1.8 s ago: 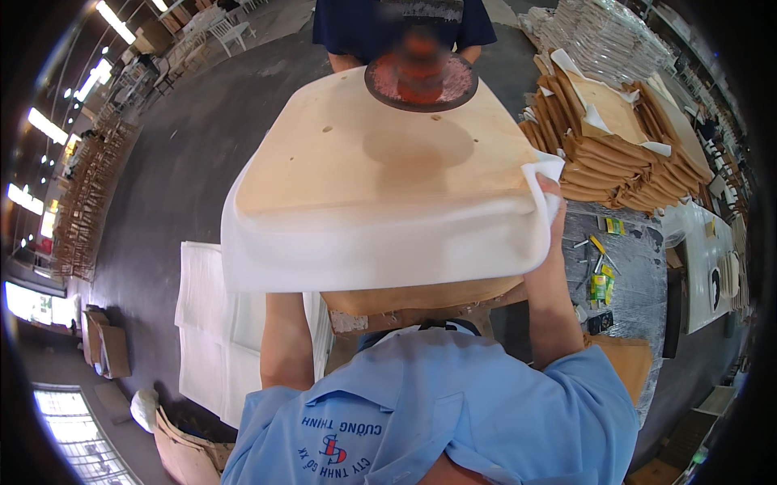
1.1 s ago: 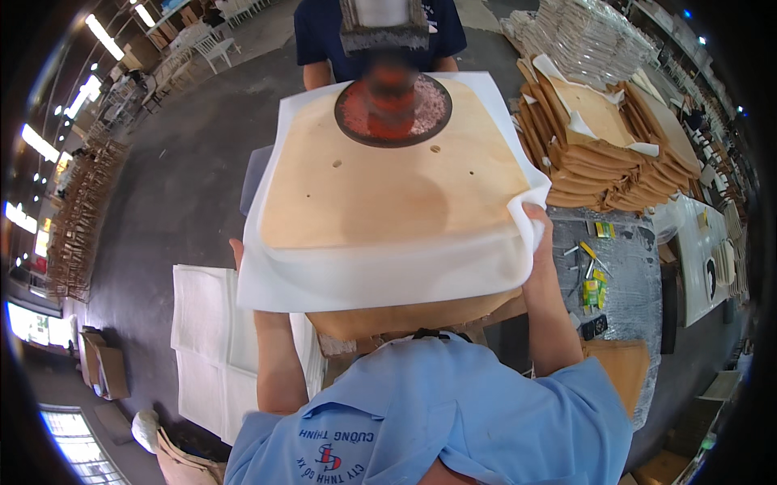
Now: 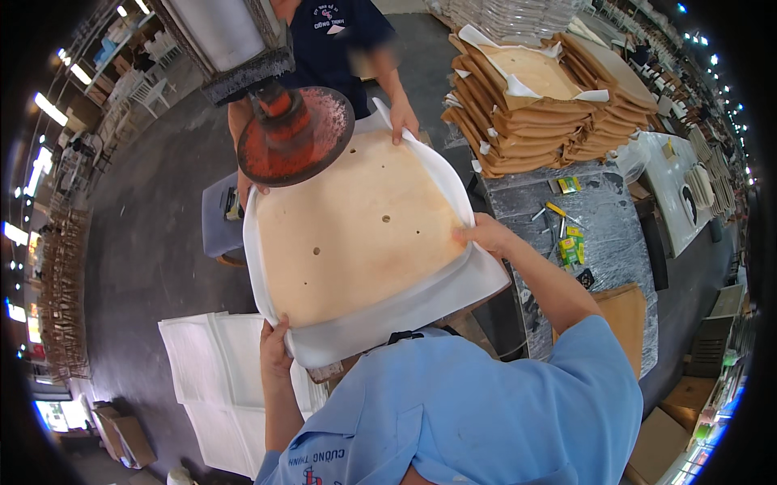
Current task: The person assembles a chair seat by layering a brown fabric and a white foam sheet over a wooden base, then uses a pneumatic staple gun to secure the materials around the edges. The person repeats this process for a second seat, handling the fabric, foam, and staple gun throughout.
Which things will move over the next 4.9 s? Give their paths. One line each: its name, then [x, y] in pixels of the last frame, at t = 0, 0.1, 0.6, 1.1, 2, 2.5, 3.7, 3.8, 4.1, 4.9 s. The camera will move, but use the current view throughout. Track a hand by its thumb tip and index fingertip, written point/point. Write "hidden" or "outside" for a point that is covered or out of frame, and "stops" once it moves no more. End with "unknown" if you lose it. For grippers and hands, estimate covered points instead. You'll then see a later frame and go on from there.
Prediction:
white foam sheet: [388, 315] [390, 315] [395, 315] [395, 321] [382, 319] [390, 320] [392, 327] [394, 328] [390, 324] [392, 300]
left hand: [285, 314]/[283, 302] [288, 314]/[283, 305] [295, 315]/[290, 308] [309, 316]/[291, 313] [293, 321]/[283, 321] [299, 320]/[289, 322] [285, 322]/[296, 329] [285, 323]/[296, 330] [280, 319]/[292, 325] [275, 271]/[276, 273]
right hand: [449, 233]/[444, 226] [449, 235]/[445, 229] [451, 239]/[448, 233] [464, 242]/[465, 230] [453, 245]/[461, 233] [456, 242]/[463, 229] [474, 224]/[474, 230] [475, 224]/[474, 230] [469, 221]/[473, 227] [415, 213]/[419, 212]

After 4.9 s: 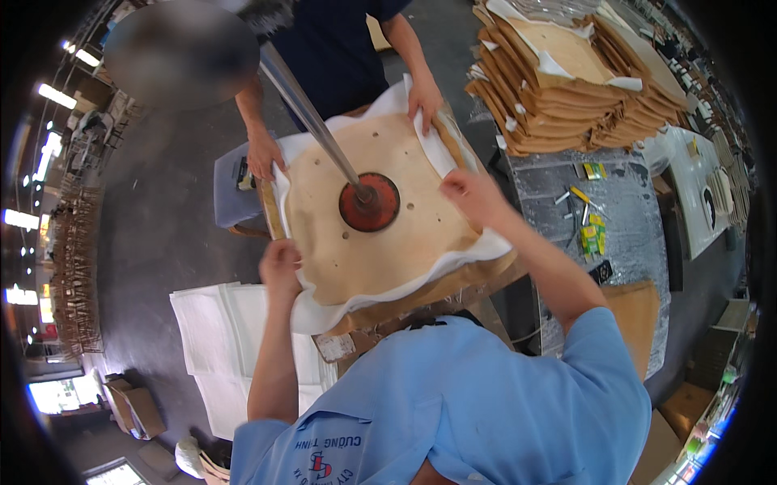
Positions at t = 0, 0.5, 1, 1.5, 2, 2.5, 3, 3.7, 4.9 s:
brown fabric cover: [407, 303] [407, 303] [407, 303] [419, 294] [427, 284] [428, 297] [425, 296] [421, 296] [419, 294]
left hand: [290, 245]/[291, 246] [364, 271]/[347, 236] [357, 255]/[348, 228] [373, 310]/[394, 322] [339, 289]/[361, 292] [447, 287]/[462, 291] [451, 276]/[469, 280] [475, 269]/[483, 269] [465, 255]/[474, 264]
right hand: [441, 191]/[444, 189] [416, 242]/[415, 208] [427, 214]/[425, 199] [510, 263]/[528, 255] [503, 242]/[511, 239] [499, 257]/[495, 272] [496, 254]/[490, 268] [489, 259]/[487, 274] [483, 253]/[497, 272]

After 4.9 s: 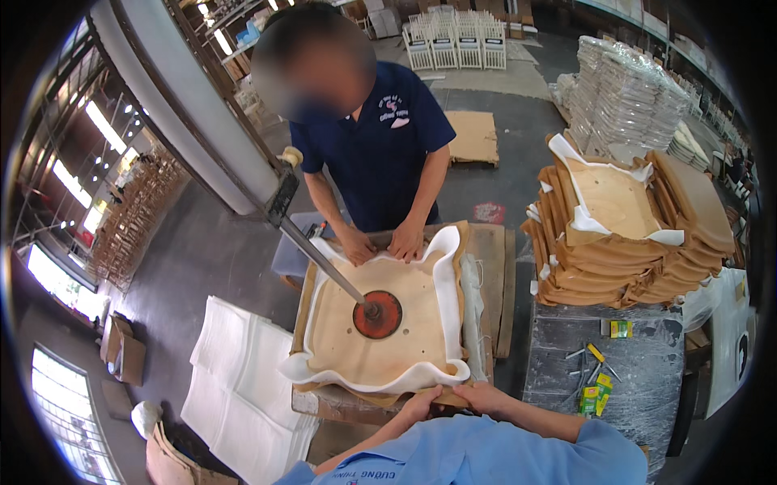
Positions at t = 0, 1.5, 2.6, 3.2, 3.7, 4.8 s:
brown fabric cover: [386, 399] [386, 401] [376, 398] [363, 401] [362, 398] [378, 397]
left hand: [441, 383]/[449, 393] [310, 383]/[307, 374] [307, 363]/[307, 372] [286, 384]/[301, 392] [348, 380]/[356, 405] [321, 376]/[334, 392]
right hand: [452, 387]/[461, 407] [388, 420]/[384, 420] [324, 361]/[305, 377] [345, 397]/[338, 407] [401, 390]/[382, 402] [449, 384]/[438, 400]

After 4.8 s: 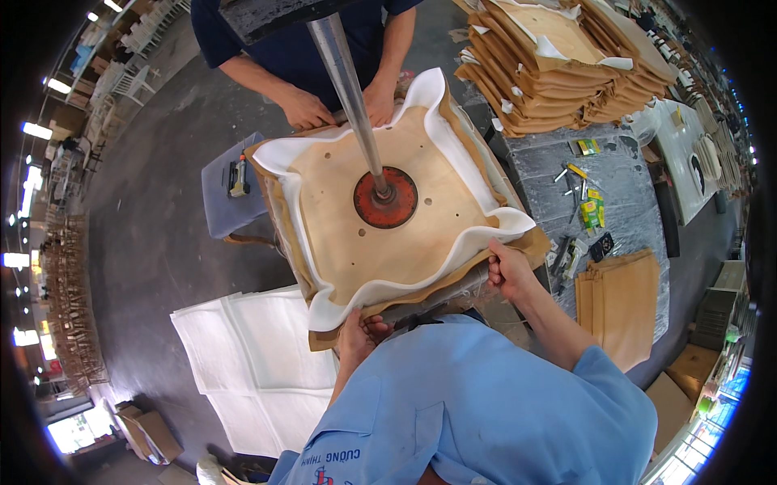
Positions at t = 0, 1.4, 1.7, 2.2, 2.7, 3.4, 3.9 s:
white foam sheet: [425, 279] [425, 279] [425, 279] [399, 295] [432, 258] [437, 253] [438, 252]
brown fabric cover: [431, 290] [436, 293] [450, 283] [479, 277] [454, 268] stops
left hand: [350, 308]/[374, 315] [390, 338]/[393, 328] [440, 282]/[434, 253] [447, 311]/[457, 280] [426, 269]/[423, 259] [429, 264]/[423, 258] [429, 275]/[425, 253]
right hand: [491, 237]/[490, 259] [506, 274]/[490, 281] [491, 275]/[477, 279] [483, 298]/[480, 304] [461, 306]/[459, 292] [448, 306]/[446, 276] [441, 314]/[443, 281]

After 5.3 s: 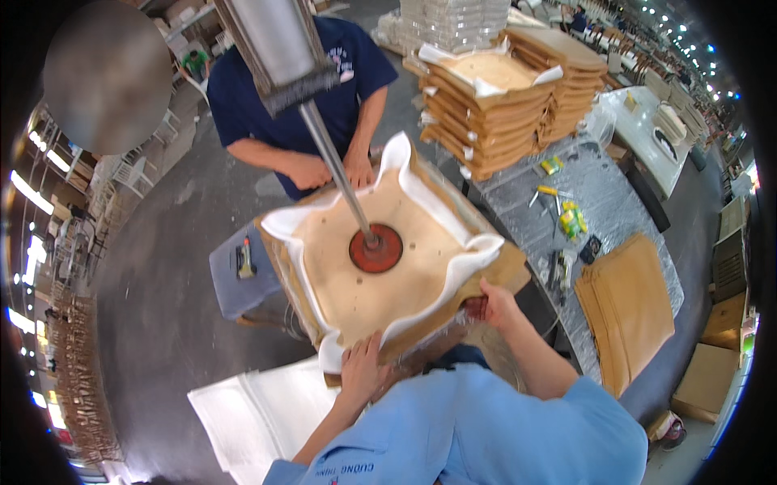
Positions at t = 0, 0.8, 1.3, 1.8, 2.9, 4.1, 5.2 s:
white foam sheet: [427, 307] [427, 307] [427, 307] [427, 307] [467, 257] [444, 269] [386, 341]
brown fabric cover: [435, 319] [464, 292] [464, 292] [464, 292] [485, 264] [453, 276] [436, 282]
grey pneumatic staple gun: [562, 268] [562, 268] [562, 268] [561, 269] [537, 333] [508, 304] [464, 271]
left hand: [384, 361]/[378, 337] [442, 343]/[442, 333] [465, 389]/[460, 388] [474, 369]/[464, 363] [469, 279]/[457, 277] [438, 286]/[432, 284] [438, 292]/[426, 284]
right hand: [479, 276]/[466, 289] [486, 289]/[476, 302] [560, 293]/[557, 301] [554, 277]/[562, 277] [526, 333]/[529, 323] [499, 317]/[501, 304] [452, 278]/[464, 282]

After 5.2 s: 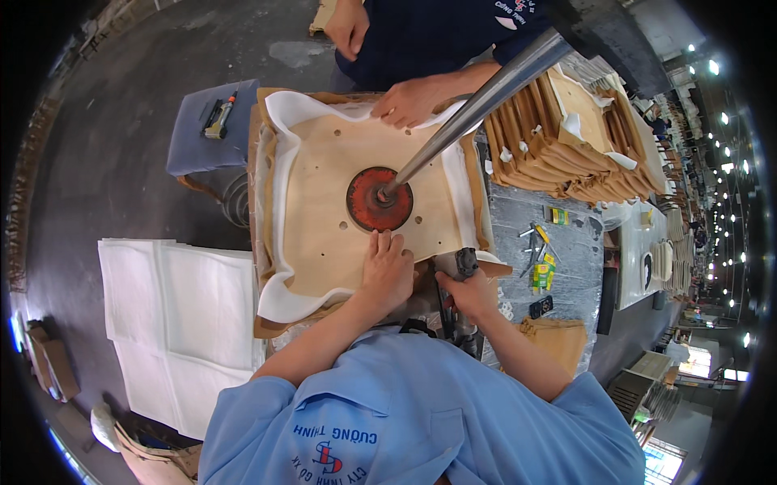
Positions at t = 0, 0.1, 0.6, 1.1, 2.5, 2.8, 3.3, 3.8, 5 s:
white foam sheet: [334, 295] [334, 291] [337, 291] [347, 285] [352, 289] [352, 289] [353, 290] [338, 296] [376, 280]
brown fabric cover: [421, 269] [423, 265] [424, 266] [357, 298] [361, 302] [361, 302] [362, 302] [352, 304] [398, 281]
grey pneumatic staple gun: [455, 276] [457, 271] [456, 269] [457, 271] [452, 262] [453, 262] [453, 261] [450, 253] [449, 256]
left hand: [412, 273]/[404, 258] [415, 272]/[406, 252] [423, 273]/[409, 260] [427, 262]/[416, 263] [427, 255]/[420, 260] [429, 255]/[421, 261] [429, 255]/[423, 260] [417, 291]/[412, 271] [364, 297]/[352, 293]
right hand: [437, 273]/[445, 281] [438, 269]/[446, 277] [437, 267]/[442, 269] [441, 271]/[445, 273] [438, 264]/[443, 266] [440, 266]/[446, 270] [440, 266]/[446, 268] [433, 258]/[441, 258] [430, 261]/[445, 244]

